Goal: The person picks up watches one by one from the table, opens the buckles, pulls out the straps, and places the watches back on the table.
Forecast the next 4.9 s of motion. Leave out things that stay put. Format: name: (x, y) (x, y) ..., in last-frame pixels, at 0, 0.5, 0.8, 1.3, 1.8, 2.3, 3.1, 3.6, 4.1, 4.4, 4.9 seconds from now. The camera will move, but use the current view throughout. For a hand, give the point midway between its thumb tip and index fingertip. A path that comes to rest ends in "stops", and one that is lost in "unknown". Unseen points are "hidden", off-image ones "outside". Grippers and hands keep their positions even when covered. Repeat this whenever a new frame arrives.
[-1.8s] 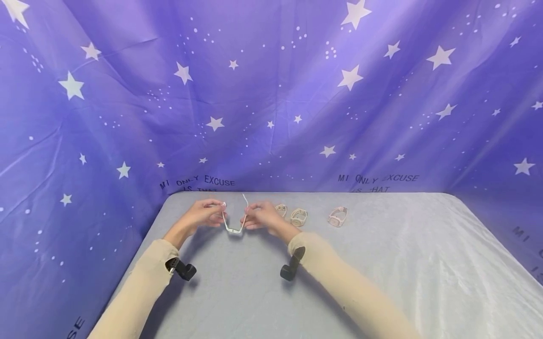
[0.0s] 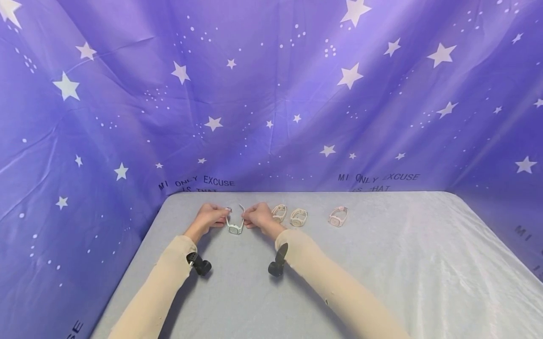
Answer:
cream white watch: (279, 215) (279, 215) (279, 215) (279, 215) (279, 215) (277, 214) (277, 213) (276, 214) (276, 215) (276, 214) (274, 204)
left hand: (231, 215) (229, 214) (227, 203) (257, 196) (274, 208) (276, 213) (278, 214) (278, 214) (278, 215) (278, 213) (276, 205)
right hand: (245, 217) (245, 217) (249, 211) (269, 199) (283, 205) (285, 211) (284, 214) (282, 215) (284, 215) (283, 215) (284, 205)

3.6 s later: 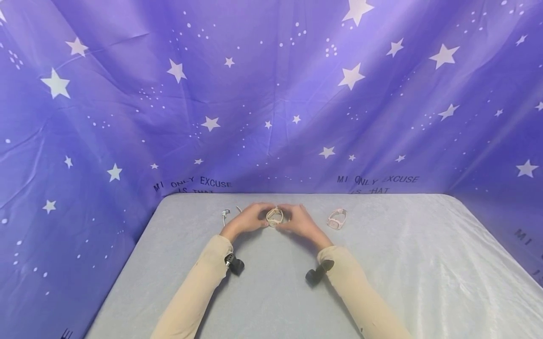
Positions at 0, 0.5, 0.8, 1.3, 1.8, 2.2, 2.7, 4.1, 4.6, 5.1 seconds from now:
cream white watch: (275, 218) (275, 218) (274, 218) (273, 208) (280, 208) (284, 215) (285, 218) (282, 228) stops
left hand: (276, 217) (276, 217) (276, 216) (274, 208) (279, 209) (286, 212) (287, 214) (286, 227) stops
right hand: (280, 217) (282, 218) (282, 217) (283, 207) (288, 205) (292, 211) (290, 210) (287, 223) stops

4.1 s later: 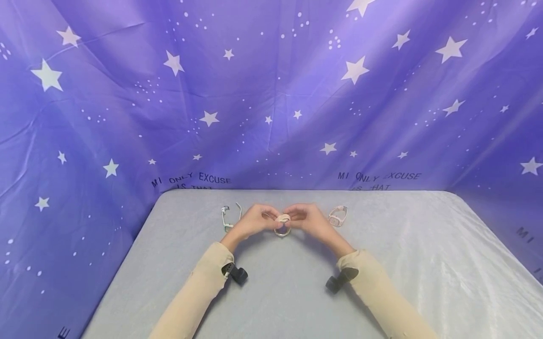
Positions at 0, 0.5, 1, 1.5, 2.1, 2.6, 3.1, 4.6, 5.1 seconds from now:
right hand: (287, 220) (287, 220) (289, 219) (287, 218) (289, 219) (286, 219) (288, 220) (292, 210) (293, 208)

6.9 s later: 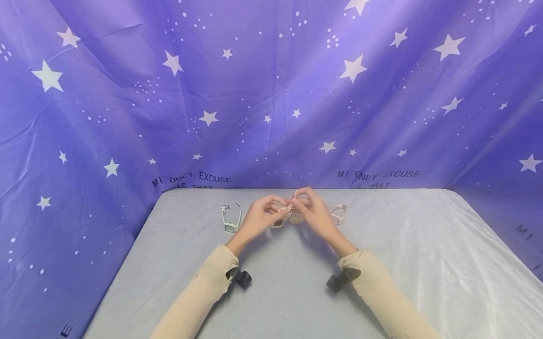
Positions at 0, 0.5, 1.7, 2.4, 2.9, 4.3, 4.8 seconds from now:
right hand: (297, 200) (294, 203) (294, 200) (290, 209) stops

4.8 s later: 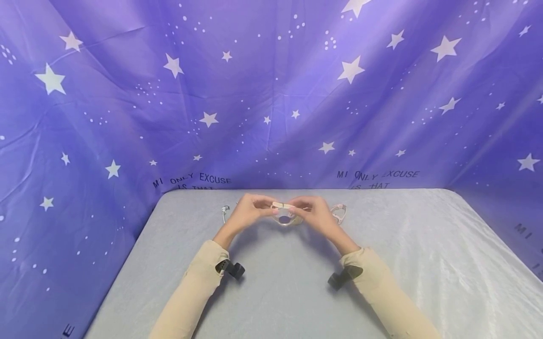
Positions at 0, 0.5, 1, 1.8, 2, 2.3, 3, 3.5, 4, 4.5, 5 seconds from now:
cream white watch: (284, 215) (283, 214) (282, 213) (277, 212) (279, 212) (279, 211) (263, 215) (255, 226) (251, 226) stops
left hand: (282, 209) (280, 207) (275, 203) (273, 199) (273, 198) (271, 192) (258, 186) (256, 198) (252, 206) stops
right hand: (292, 209) (294, 209) (299, 206) (296, 205) (296, 202) (296, 196) (279, 191) (269, 204) (265, 208) stops

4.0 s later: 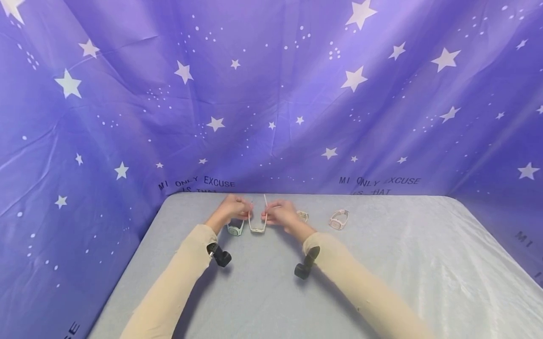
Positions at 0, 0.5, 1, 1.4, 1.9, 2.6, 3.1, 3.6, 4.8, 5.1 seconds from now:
cream white watch: (257, 226) (257, 225) (257, 223) (257, 222) (258, 222) (260, 209) stops
beige watch: (303, 218) (303, 218) (303, 218) (303, 218) (303, 218) (303, 218) (303, 218) (299, 216) (298, 213) (298, 205)
left hand: (255, 209) (254, 209) (254, 212) (254, 213) (255, 213) (286, 200) (296, 213) (296, 217) (299, 216) (297, 210)
right hand: (269, 211) (268, 211) (267, 211) (267, 210) (267, 209) (297, 192) (306, 209) (308, 217) (307, 215) (307, 208)

